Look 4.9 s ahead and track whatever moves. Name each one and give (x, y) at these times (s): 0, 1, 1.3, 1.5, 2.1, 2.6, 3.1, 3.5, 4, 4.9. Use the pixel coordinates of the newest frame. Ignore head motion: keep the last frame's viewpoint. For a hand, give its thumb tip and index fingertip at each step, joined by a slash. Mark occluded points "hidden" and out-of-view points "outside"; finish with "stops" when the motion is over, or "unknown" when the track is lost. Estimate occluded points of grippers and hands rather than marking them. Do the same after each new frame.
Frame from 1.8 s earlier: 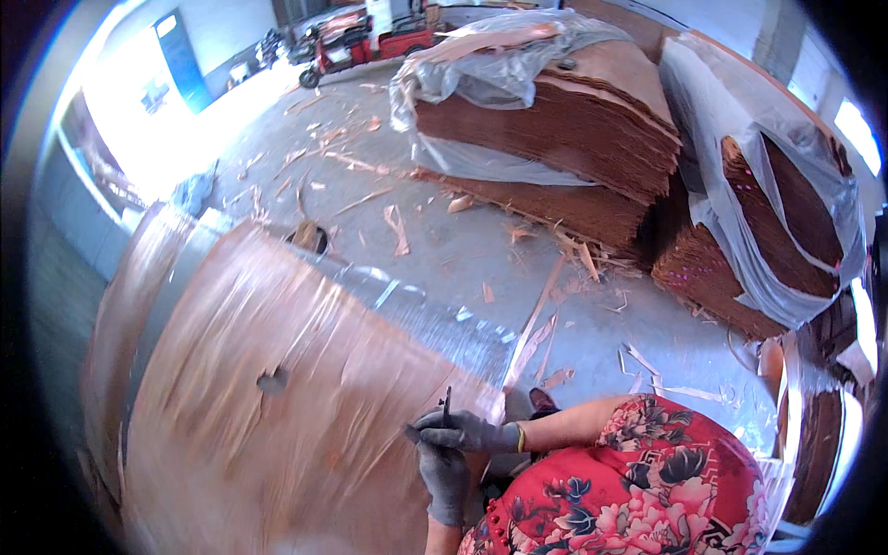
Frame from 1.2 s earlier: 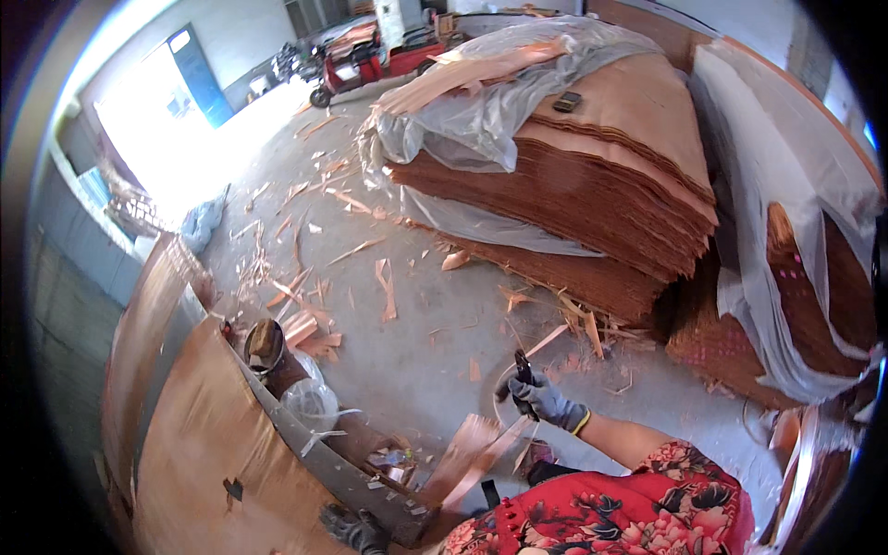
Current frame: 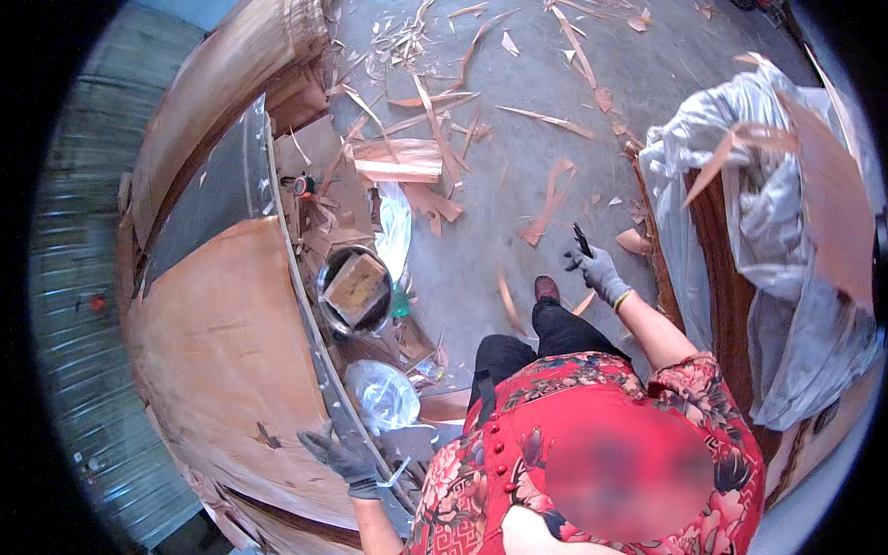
black utility knife: (584, 247) (442, 169) (434, 187) (431, 194) (452, 81) (315, 169) (342, 489) (369, 551) outside (277, 550)
thin wood veneer piece: (398, 160) (398, 160) (385, 158) (384, 154) (387, 94) (299, 269) (313, 493) (376, 536) outside outside
left hand: (342, 425)/(303, 428) (222, 225)/(223, 240) (230, 224)/(227, 244) (226, 225)/(221, 242) (293, 166)/(247, 156) (253, 353)/(266, 329) (359, 548)/(352, 531) outside outside outside
right hand: (572, 251)/(568, 256) (441, 183)/(440, 185) (433, 191)/(436, 191) (432, 193)/(436, 198) (438, 89)/(433, 98) (315, 232)/(264, 193) (350, 492)/(331, 492) (367, 550)/(365, 553) outside (277, 552)/(280, 548)

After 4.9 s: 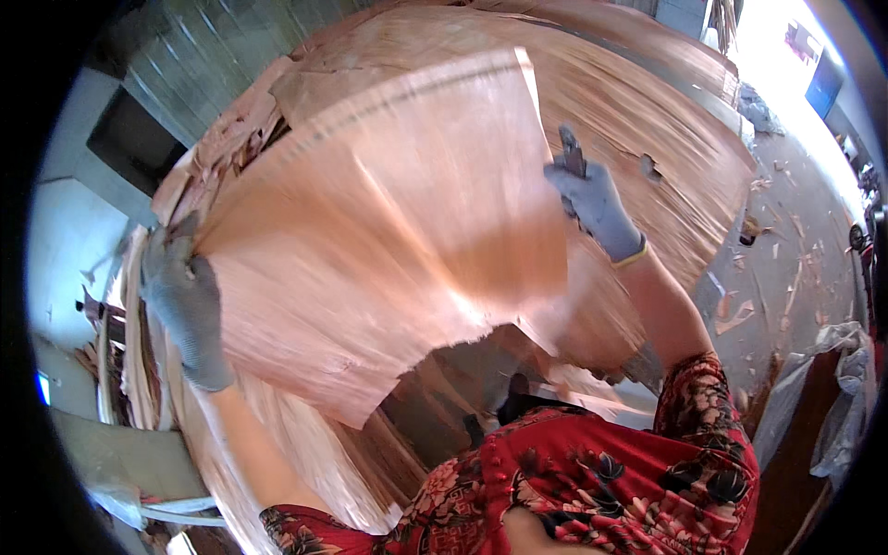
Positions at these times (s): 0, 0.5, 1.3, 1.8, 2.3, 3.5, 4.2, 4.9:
black utility knife: (572, 164) (462, 61) (665, 137) (644, 235) (607, 249) (647, 167) (616, 167) (602, 155)
thin wood veneer piece: (395, 236) (434, 155) (545, 127) (569, 169) (526, 197) (615, 166) (602, 180) (609, 189)
broad veneer offcut: hidden hidden (309, 239) (347, 160) (402, 139) hidden hidden hidden
left hand: (191, 255)/(196, 210) (276, 114)/(299, 70) (247, 196)/(240, 189) (371, 204)/(363, 179) (483, 208)/(515, 175) (613, 135)/(624, 109) (588, 145)/(599, 126) (595, 142)/(599, 118)
right hand: (552, 164)/(558, 172) (458, 75)/(475, 67) (667, 109)/(657, 117) (642, 211)/(640, 221) (590, 246)/(591, 236) (647, 157)/(641, 165) (612, 149)/(614, 160) (604, 159)/(609, 165)

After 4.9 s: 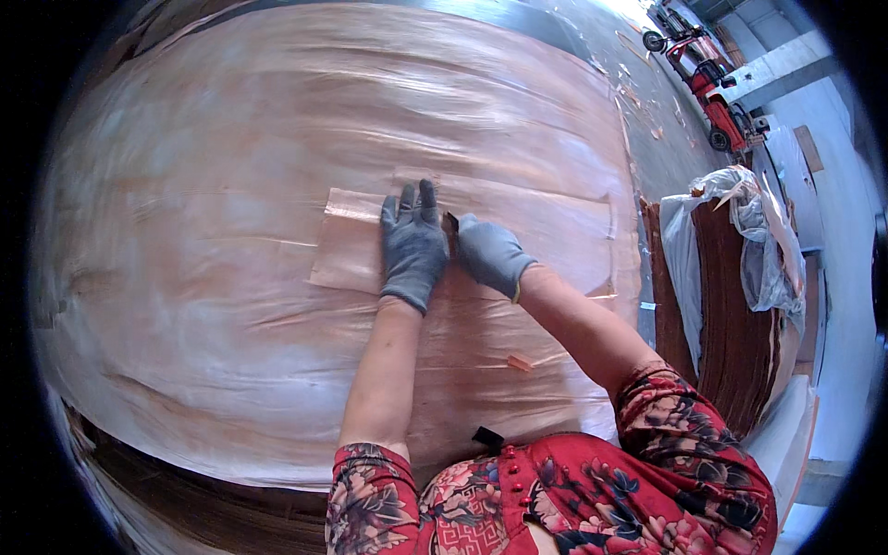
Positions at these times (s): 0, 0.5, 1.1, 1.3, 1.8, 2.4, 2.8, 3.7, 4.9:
black utility knife: (454, 229) (495, 279) (591, 269) (627, 252) (510, 198) (493, 192) (563, 221) (617, 279) (509, 220)
left hand: (437, 219)/(425, 179) (460, 249)/(416, 180) (433, 262)/(404, 189) (437, 262)/(406, 189) (461, 251)/(420, 179) (456, 257)/(423, 188) (445, 257)/(416, 193) (448, 251)/(417, 189) (203, 506)/(154, 487)
right hand: (465, 239)/(470, 236) (508, 288)/(508, 285) (582, 281)/(576, 277) (614, 259)/(608, 255) (496, 209)/(495, 205) (474, 201)/(474, 201) (570, 228)/(571, 224) (617, 284)/(620, 281) (506, 248)/(502, 220)

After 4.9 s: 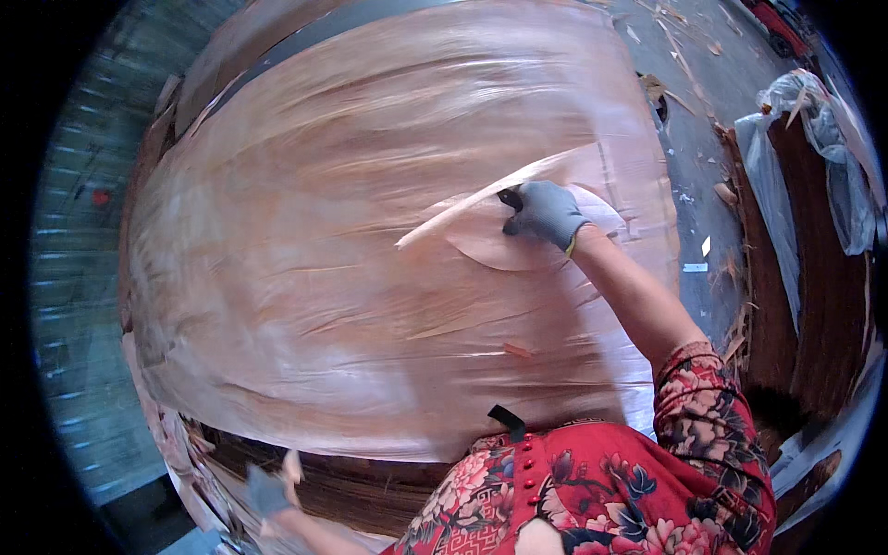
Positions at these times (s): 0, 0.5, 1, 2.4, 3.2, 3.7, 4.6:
black utility knife: (511, 198) (503, 196) (504, 193) (641, 277) (551, 207) stops
long triangular veneer offcut: (493, 187) (531, 159) (328, 243) (339, 252) stops
narrow ragged veneer strip: hidden hidden (611, 248) (562, 246) (587, 331) stops
white tape strip: (695, 268) (695, 268) (695, 268) (695, 268) (695, 268) (690, 266) (623, 207)
left hand: (273, 460)/(239, 448) (448, 191)/(452, 156) (428, 235)/(365, 198) unknown
right hand: (514, 228)/(509, 199) (504, 229)/(502, 193) (510, 227)/(519, 204) (638, 277)/(646, 269) (705, 238)/(707, 225) (695, 267)/(698, 266) (629, 217)/(622, 224)

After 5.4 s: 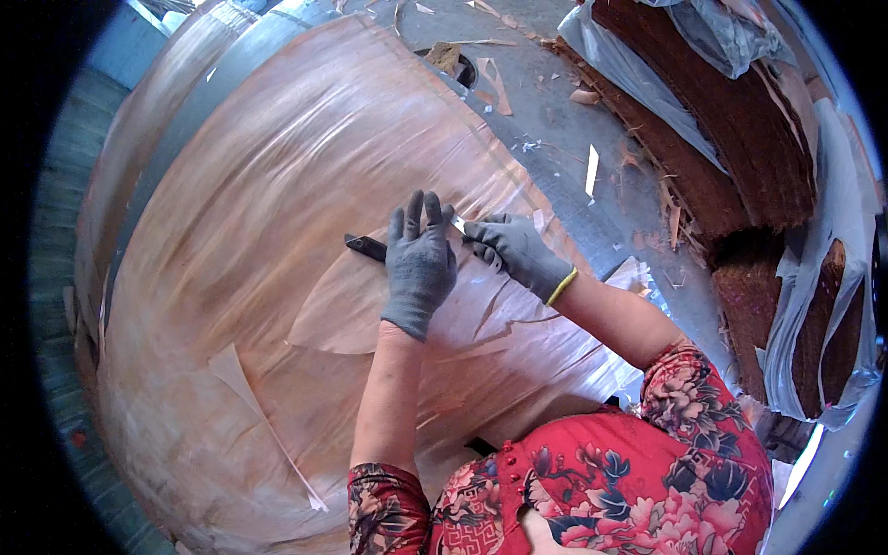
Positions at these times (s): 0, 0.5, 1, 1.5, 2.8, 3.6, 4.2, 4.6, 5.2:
left hand: (441, 241)/(448, 207) (466, 229)/(437, 195) (452, 247)/(403, 191) (404, 350)/(376, 318) (349, 351)/(307, 320) (329, 316)/(323, 284) (308, 376)/(257, 376) (298, 371)/(242, 375) (327, 320)/(280, 307)
right hand: (471, 224)/(469, 237) (473, 251)/(482, 266) (498, 271)/(504, 280) (408, 319)/(434, 326) (322, 276)/(351, 284) (351, 322)/(367, 320) (303, 341)/(312, 321) (312, 289)/(320, 264) (351, 197)/(349, 143)

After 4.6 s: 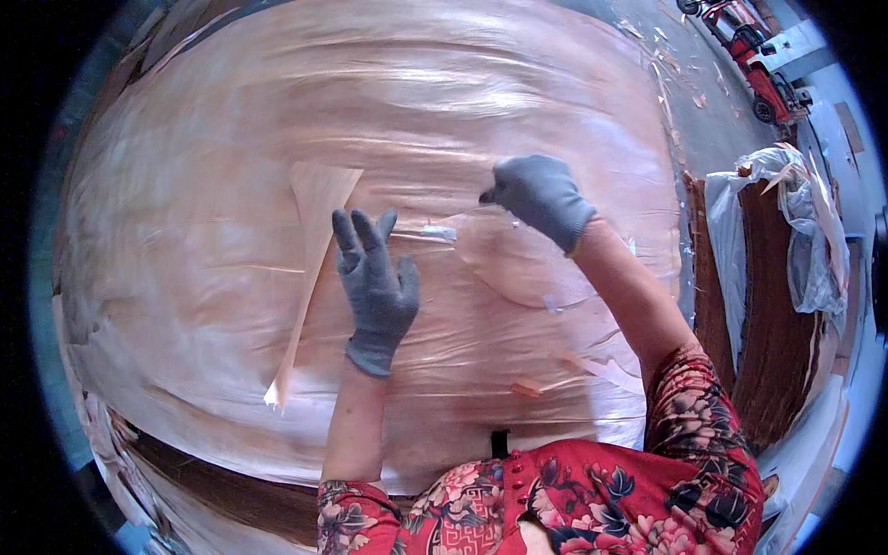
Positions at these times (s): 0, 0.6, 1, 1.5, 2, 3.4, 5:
black utility knife: (585, 245) (585, 245) (585, 245) (585, 245) (571, 222) (259, 449) (73, 354)
long triangular veneer offcut: (315, 253) (315, 253) (315, 253) (315, 253) (288, 436) hidden hidden
left hand: (405, 256)/(355, 208) (457, 235)/(429, 185) (449, 224)/(425, 177) (354, 290)/(287, 267) (304, 486)/(288, 479) unknown
right hand: (485, 201)/(505, 188) (583, 171)/(622, 140) (553, 239)/(593, 202) (530, 259)/(557, 221) (570, 206)/(587, 196) (238, 417)/(245, 412) (77, 349)/(78, 345)

